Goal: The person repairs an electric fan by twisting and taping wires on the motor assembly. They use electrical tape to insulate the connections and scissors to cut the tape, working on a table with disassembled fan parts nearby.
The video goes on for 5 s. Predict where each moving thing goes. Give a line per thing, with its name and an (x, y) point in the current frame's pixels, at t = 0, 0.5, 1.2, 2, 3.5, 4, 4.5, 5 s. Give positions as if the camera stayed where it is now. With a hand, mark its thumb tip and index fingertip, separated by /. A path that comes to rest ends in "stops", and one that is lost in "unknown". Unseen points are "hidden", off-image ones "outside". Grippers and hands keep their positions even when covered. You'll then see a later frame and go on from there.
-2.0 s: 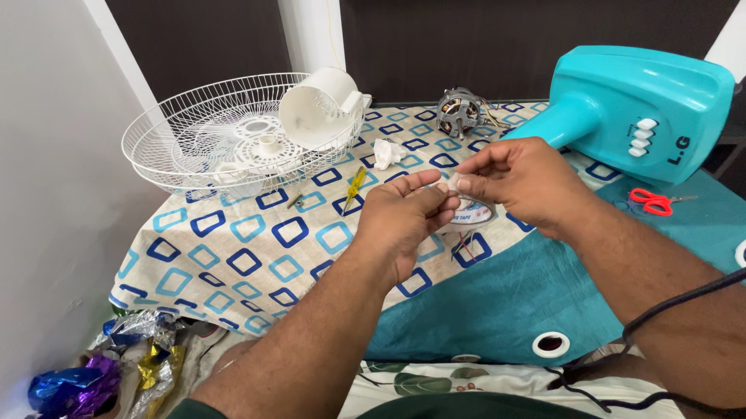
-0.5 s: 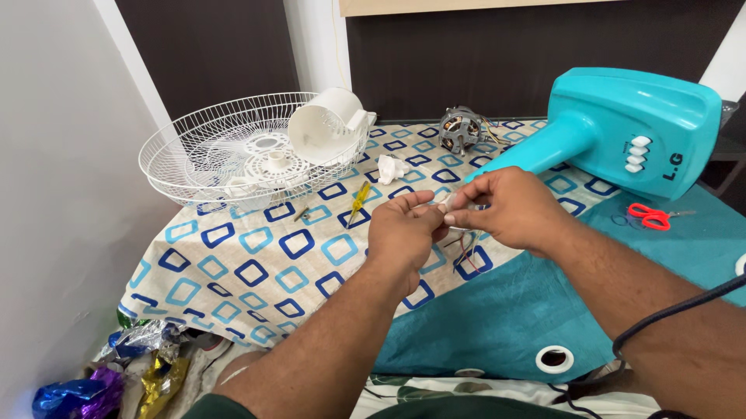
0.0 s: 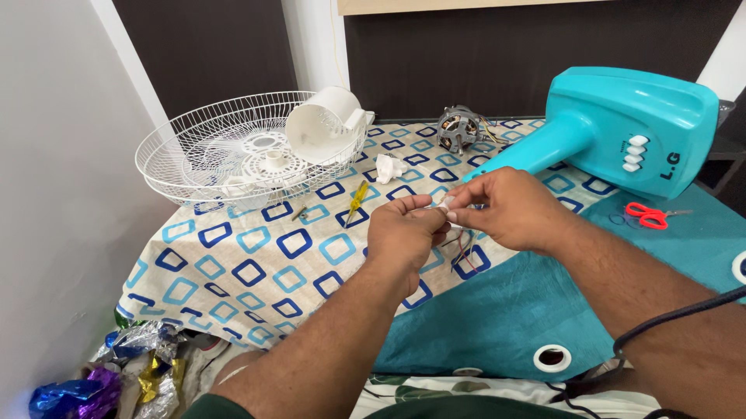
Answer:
roll of clear adhesive tape: (455, 223) (451, 224) (449, 225) (446, 208) (450, 208) (448, 201) (443, 195) (443, 197)
left hand: (445, 210)/(431, 200) (444, 213)/(428, 200) (445, 213)/(432, 204) (459, 203)/(441, 190) (455, 188)/(450, 194) (455, 185)/(463, 190) (460, 191)/(455, 192) (455, 191)/(452, 193)
right hand: (450, 216)/(451, 213) (450, 212)/(453, 214) (456, 219)/(457, 215) (463, 187)/(463, 189) (462, 190)/(460, 199) (467, 191)/(469, 181) (466, 192)/(473, 196) (462, 191)/(464, 194)

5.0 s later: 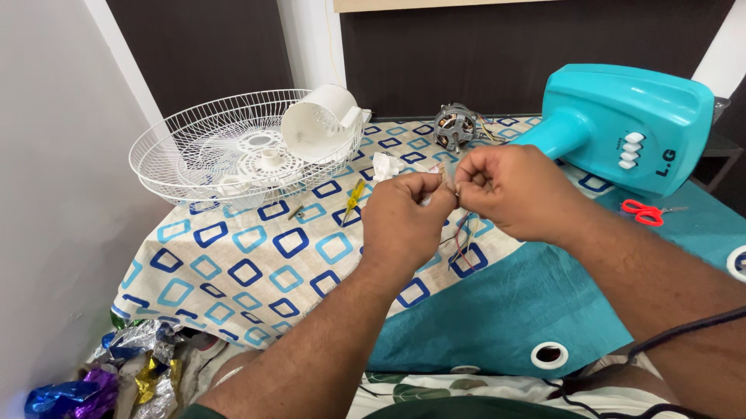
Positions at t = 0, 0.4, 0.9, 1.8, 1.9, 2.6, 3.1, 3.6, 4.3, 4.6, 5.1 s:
roll of clear adhesive tape: (441, 194) (440, 191) (443, 194) (439, 196) (440, 198) (451, 218) (448, 209) (445, 208) (454, 191) (433, 187) (458, 185)
left hand: (454, 188)/(450, 191) (452, 187)/(453, 187) (461, 190)/(447, 178) (458, 187)/(440, 179) (460, 190)/(451, 180) (454, 186)/(456, 192) (450, 175)/(456, 177) (456, 182)/(454, 188) (448, 184)/(450, 187) (428, 173)/(426, 175) (455, 186)/(453, 188)
right hand: (460, 189)/(461, 191) (490, 164)/(490, 161) (465, 189)/(467, 181) (468, 179)/(470, 191) (472, 180)/(473, 191) (464, 186)/(469, 186) (464, 181)/(462, 172) (462, 186)/(471, 184) (484, 170)/(495, 170) (498, 147)/(494, 154) (484, 149)/(478, 162)

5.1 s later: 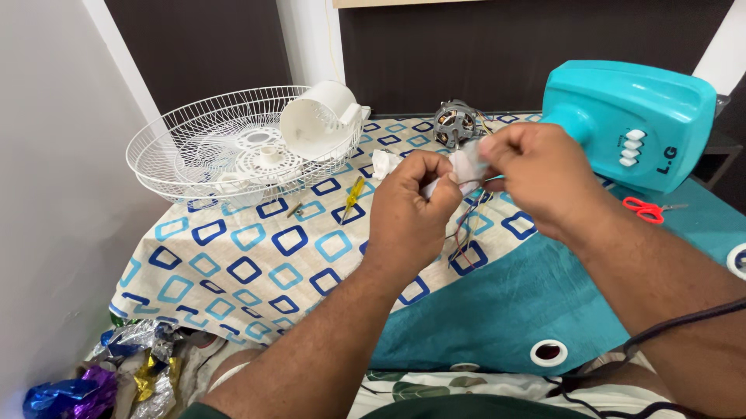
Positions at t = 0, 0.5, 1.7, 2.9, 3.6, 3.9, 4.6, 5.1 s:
roll of clear adhesive tape: (457, 179) (457, 191) (436, 187) (456, 227) (455, 229) (452, 232) (458, 231) (460, 229)
left hand: (454, 180)/(452, 182) (446, 170)/(451, 182) (454, 174)/(440, 168) (467, 167)/(470, 163) (459, 157)/(468, 160) (459, 163)/(465, 174) (457, 159)/(468, 166) (461, 156)/(472, 162)
right hand: (484, 142)/(477, 156) (491, 133)/(483, 147) (481, 149)/(468, 164) (479, 152)/(464, 155) (474, 143)/(482, 165) (469, 147)/(479, 169) (475, 145)/(483, 166) (479, 142)/(486, 161)

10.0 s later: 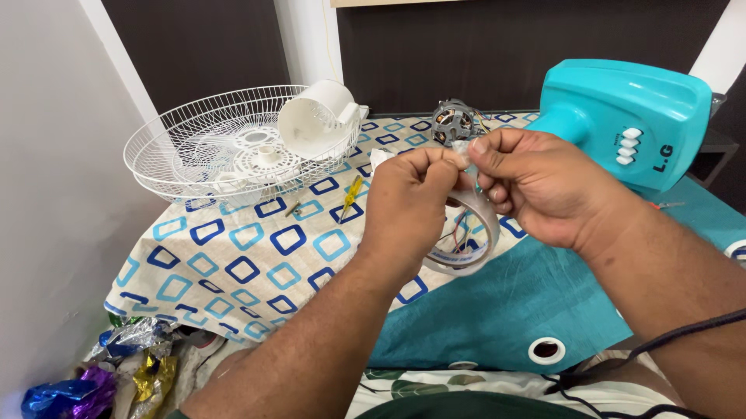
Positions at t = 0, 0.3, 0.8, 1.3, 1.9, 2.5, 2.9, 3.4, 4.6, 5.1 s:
roll of clear adhesive tape: (463, 233) (462, 233) (459, 233) (448, 217) (454, 215) (443, 201) (449, 209) (452, 212) (466, 224) (472, 225)
left hand: (454, 158)/(468, 176) (458, 162)/(471, 174) (455, 168)/(463, 180) (451, 159)/(457, 162) (435, 149)/(452, 174) (444, 156)/(445, 166) (449, 154)/(448, 169) (452, 150)/(451, 168) (448, 153)/(447, 175) (455, 153)/(452, 178)
right hand: (474, 146)/(479, 161) (477, 146)/(482, 162) (471, 155)/(471, 161) (469, 159)/(464, 134) (464, 161)/(456, 159) (465, 149)/(449, 165) (467, 148)/(454, 165) (469, 146)/(451, 164) (463, 150)/(453, 167) (466, 155)/(462, 167)

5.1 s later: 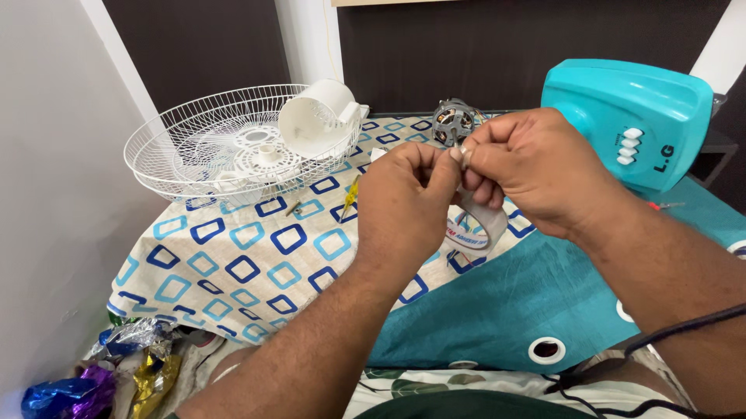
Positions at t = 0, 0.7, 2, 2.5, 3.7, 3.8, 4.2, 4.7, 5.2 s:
roll of clear adhesive tape: (473, 225) (470, 217) (468, 222) (467, 223) (470, 220) (470, 217) (478, 209) (472, 206) (474, 200)
left hand: (457, 152)/(453, 177) (447, 141)/(449, 163) (451, 143)/(446, 161) (460, 147)/(448, 167) (452, 139)/(450, 156) (453, 137)/(454, 156) (457, 140)/(463, 156) (465, 146)/(444, 146) (454, 169)/(458, 174)
right hand: (467, 154)/(463, 166) (471, 145)/(463, 158) (471, 142)/(461, 163) (462, 146)/(458, 170) (472, 144)/(465, 158) (474, 139)/(468, 155) (476, 140)/(467, 142) (469, 142)/(466, 162) (466, 165)/(475, 177)

